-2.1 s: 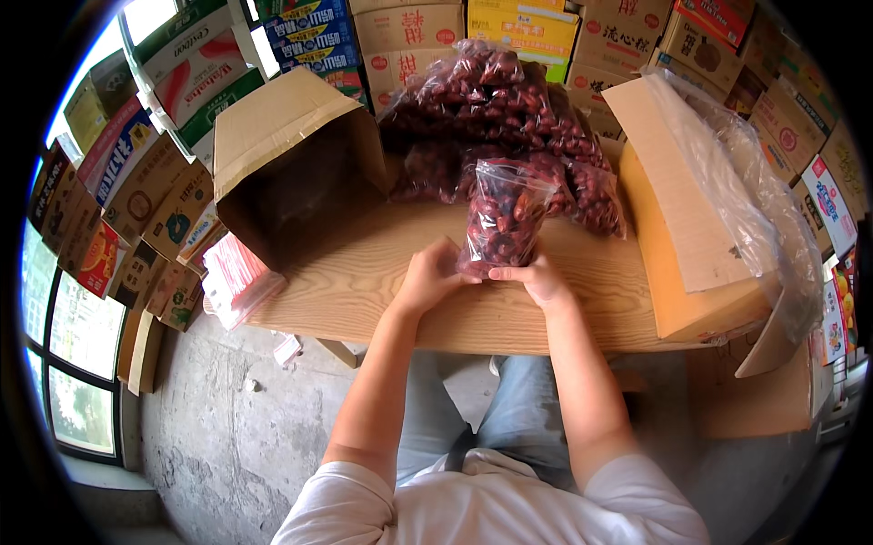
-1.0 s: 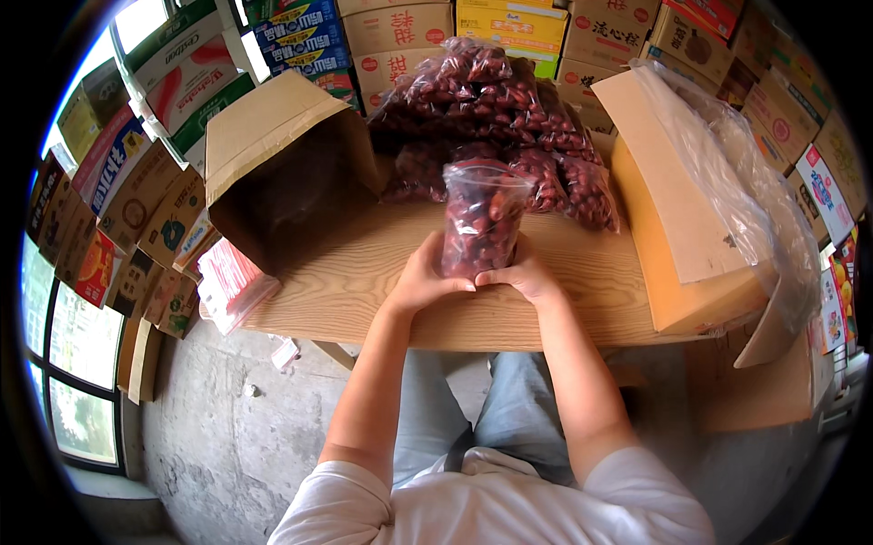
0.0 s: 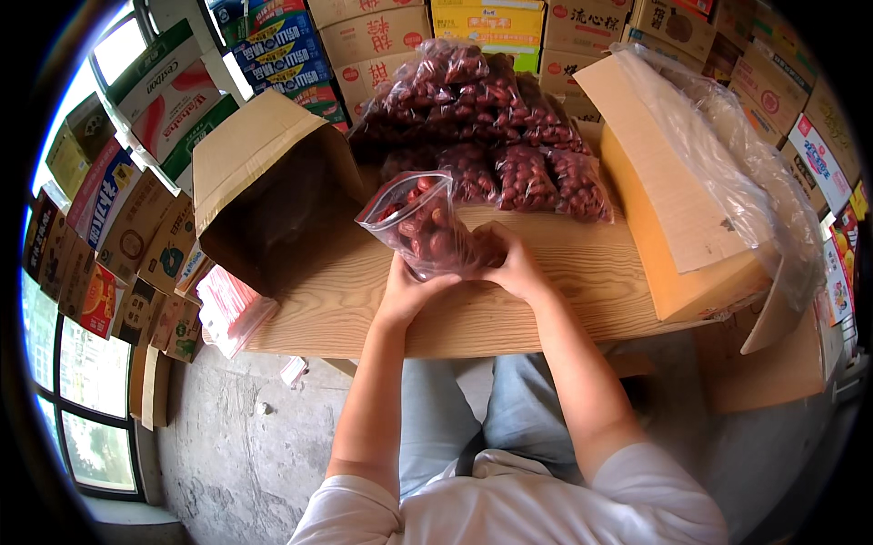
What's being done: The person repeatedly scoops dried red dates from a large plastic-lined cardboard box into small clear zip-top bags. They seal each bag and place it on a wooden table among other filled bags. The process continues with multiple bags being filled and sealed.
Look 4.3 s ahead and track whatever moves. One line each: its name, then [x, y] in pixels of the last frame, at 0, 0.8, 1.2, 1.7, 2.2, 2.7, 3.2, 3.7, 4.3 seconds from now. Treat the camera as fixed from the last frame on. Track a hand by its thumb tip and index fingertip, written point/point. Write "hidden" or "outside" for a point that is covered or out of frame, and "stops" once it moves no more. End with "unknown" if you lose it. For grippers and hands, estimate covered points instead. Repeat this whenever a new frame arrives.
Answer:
clear zip-top bag of red dates: [426, 229] [438, 227] [447, 231] [450, 231] [463, 232] [469, 239] [498, 271] [500, 274] [506, 277]
left hand: [456, 279]/[429, 230] [456, 275]/[434, 234] [458, 280]/[440, 238] [467, 283]/[447, 241] [474, 293]/[449, 234] [478, 288]/[458, 232] [497, 317]/[479, 234] [502, 308]/[485, 232] [504, 310]/[495, 245]
right hand: [467, 277]/[473, 245] [465, 281]/[470, 227] [456, 294]/[460, 232] [462, 282]/[468, 231] [470, 279]/[472, 223] [478, 286]/[478, 226] [496, 315]/[509, 237] [502, 295]/[507, 230] [524, 298]/[524, 239]

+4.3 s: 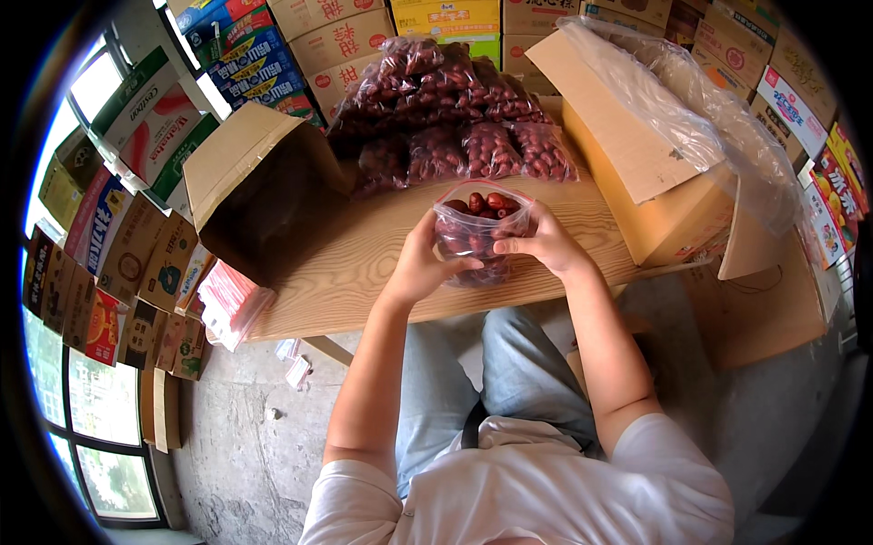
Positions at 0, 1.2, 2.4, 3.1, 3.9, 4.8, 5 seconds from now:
clear zip-top bag of red dates: [477, 234] [477, 241] [488, 244] [485, 243] [493, 244] [481, 236] [481, 238]
left hand: [479, 265]/[464, 208] [437, 222]/[438, 212] [474, 223]/[471, 214] [468, 219]/[464, 214] [486, 214]/[484, 211] [493, 250]/[478, 205] [492, 249]/[479, 209]
right hand: [495, 250]/[490, 199] [530, 202]/[532, 200] [534, 210]/[539, 198] [530, 204]/[535, 197] [521, 206]/[526, 196] [515, 206]/[518, 204] [518, 205]/[521, 205]

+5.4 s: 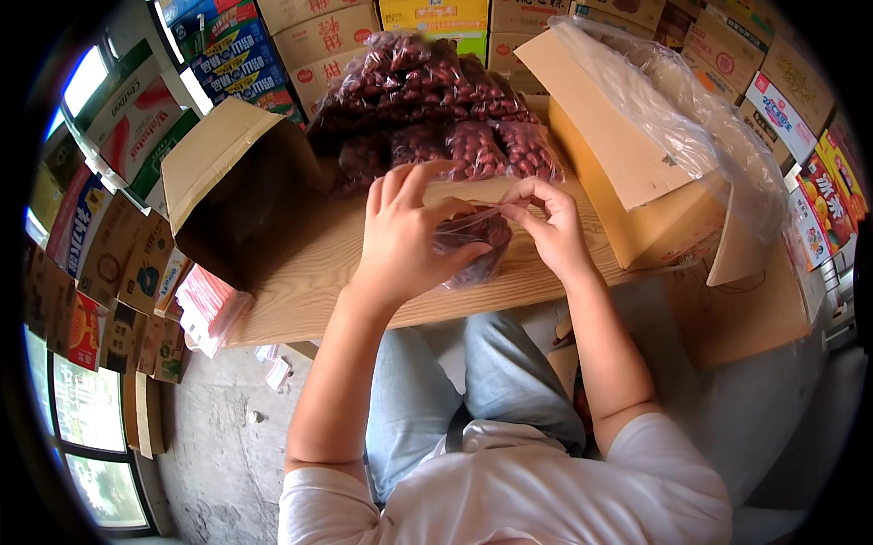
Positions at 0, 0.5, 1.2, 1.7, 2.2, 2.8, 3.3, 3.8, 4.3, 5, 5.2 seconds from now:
left hand: [472, 247]/[466, 208] [486, 241]/[473, 209] [483, 246]/[479, 213] [455, 226]/[453, 222] [456, 227]/[452, 222] [479, 232]/[481, 219] [475, 230]/[477, 221] [464, 227]/[460, 222] [461, 222]/[456, 220] [453, 224]/[449, 218] [445, 224]/[443, 218]
right hand: [506, 210]/[509, 209] [505, 213]/[508, 212] [502, 213]/[506, 211] [505, 213]/[508, 208] [504, 210]/[509, 210] [503, 213]/[506, 210] [501, 217]/[503, 211] [500, 212]/[504, 210] [493, 212]/[497, 207] [487, 211]/[492, 207] [482, 208]/[489, 204]

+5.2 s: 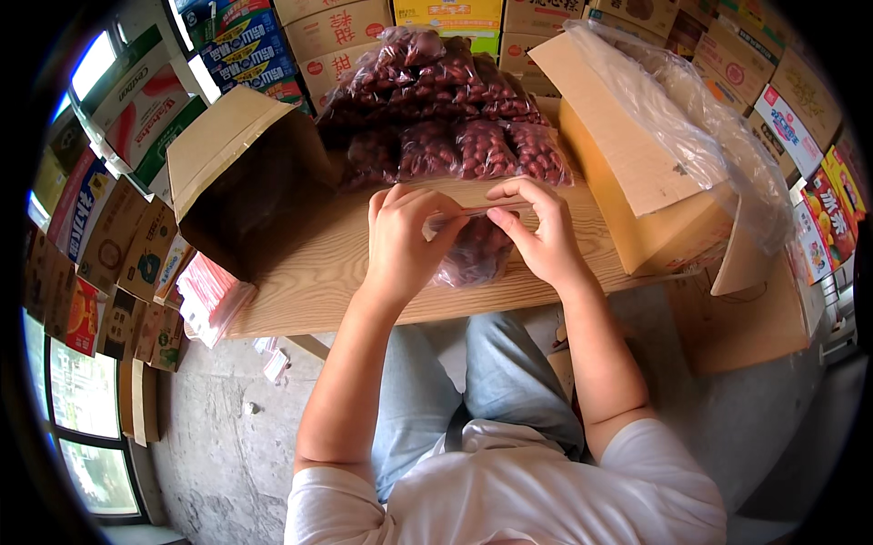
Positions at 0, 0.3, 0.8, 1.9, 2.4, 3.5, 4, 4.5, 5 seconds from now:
left hand: [455, 222]/[453, 216] [453, 225]/[450, 213] [416, 228]/[416, 222] [441, 223]/[440, 218] [451, 221]/[450, 219] [469, 219]/[465, 215] [480, 219]/[472, 215] [499, 218]/[489, 214] [460, 249]/[428, 195]
right hand: [493, 208]/[500, 204] [492, 210]/[497, 209] [491, 209]/[495, 210] [493, 211]/[494, 213] [495, 210]/[496, 211] [504, 212]/[508, 209] [518, 213]/[522, 211] [521, 214]/[522, 208] [487, 246]/[491, 213]

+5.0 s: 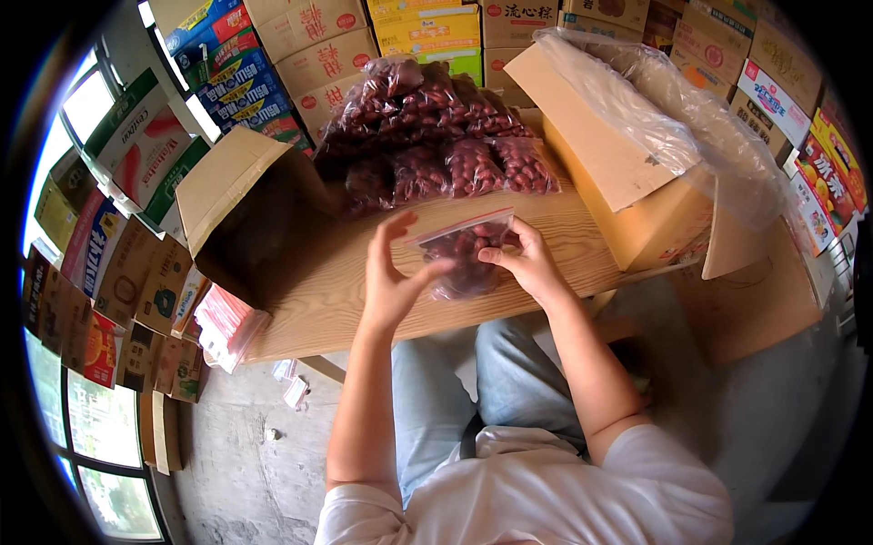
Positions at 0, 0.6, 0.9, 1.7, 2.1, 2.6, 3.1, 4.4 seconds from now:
clear zip-top bag of red dates: [465, 255] [469, 258] [469, 255] [474, 229] [511, 150] [503, 158] stops
left hand: [452, 262]/[419, 216] [464, 273]/[446, 232] [473, 279]/[456, 244] [452, 295]/[429, 256] [397, 287]/[387, 274] [396, 289]/[387, 280] [385, 290]/[373, 273] [273, 248]/[259, 232]
right hand: [479, 258]/[480, 227] [479, 269]/[482, 237] [475, 287]/[480, 222] [492, 229]/[500, 218] [519, 127]/[523, 136] [510, 141]/[523, 133] [472, 239]/[483, 208] [478, 249]/[478, 241]

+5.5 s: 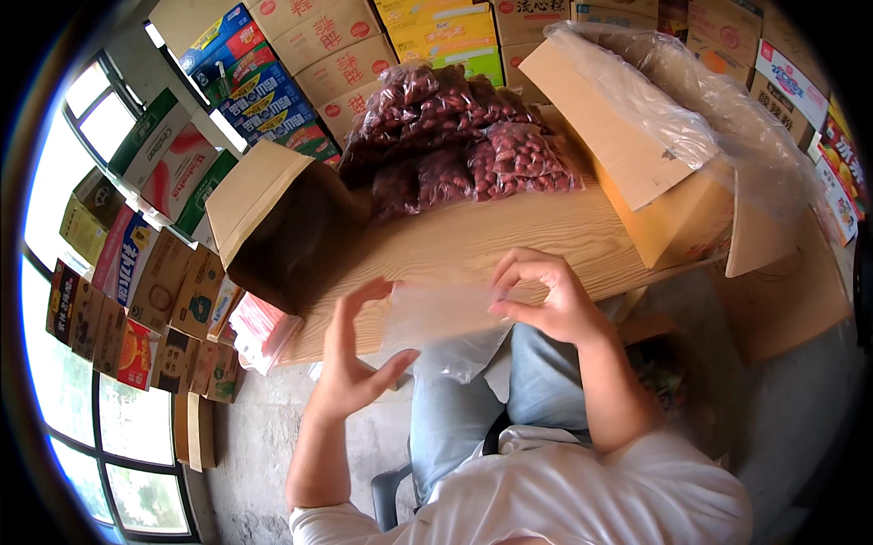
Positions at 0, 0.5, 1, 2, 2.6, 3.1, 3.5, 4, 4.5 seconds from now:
empty clear zip-top bag: [443, 327] [492, 318] [501, 306] [486, 270] [475, 227] [457, 244] [451, 248] [449, 248] [429, 272]
left hand: [411, 347]/[380, 280] [453, 329]/[442, 286] [456, 319]/[452, 303] [431, 232]/[430, 229] [413, 202]/[411, 200] [396, 221]/[396, 221] [393, 224]/[393, 224] [388, 227]/[388, 226] [359, 261]/[359, 261]
right hand: [496, 311]/[503, 301] [521, 301]/[531, 291] [525, 299]/[543, 287] [644, 18]/[645, 14] [589, 100]/[592, 86] [570, 91]/[576, 81] [566, 93]/[570, 84] [582, 101]/[583, 94] [596, 112]/[594, 106]

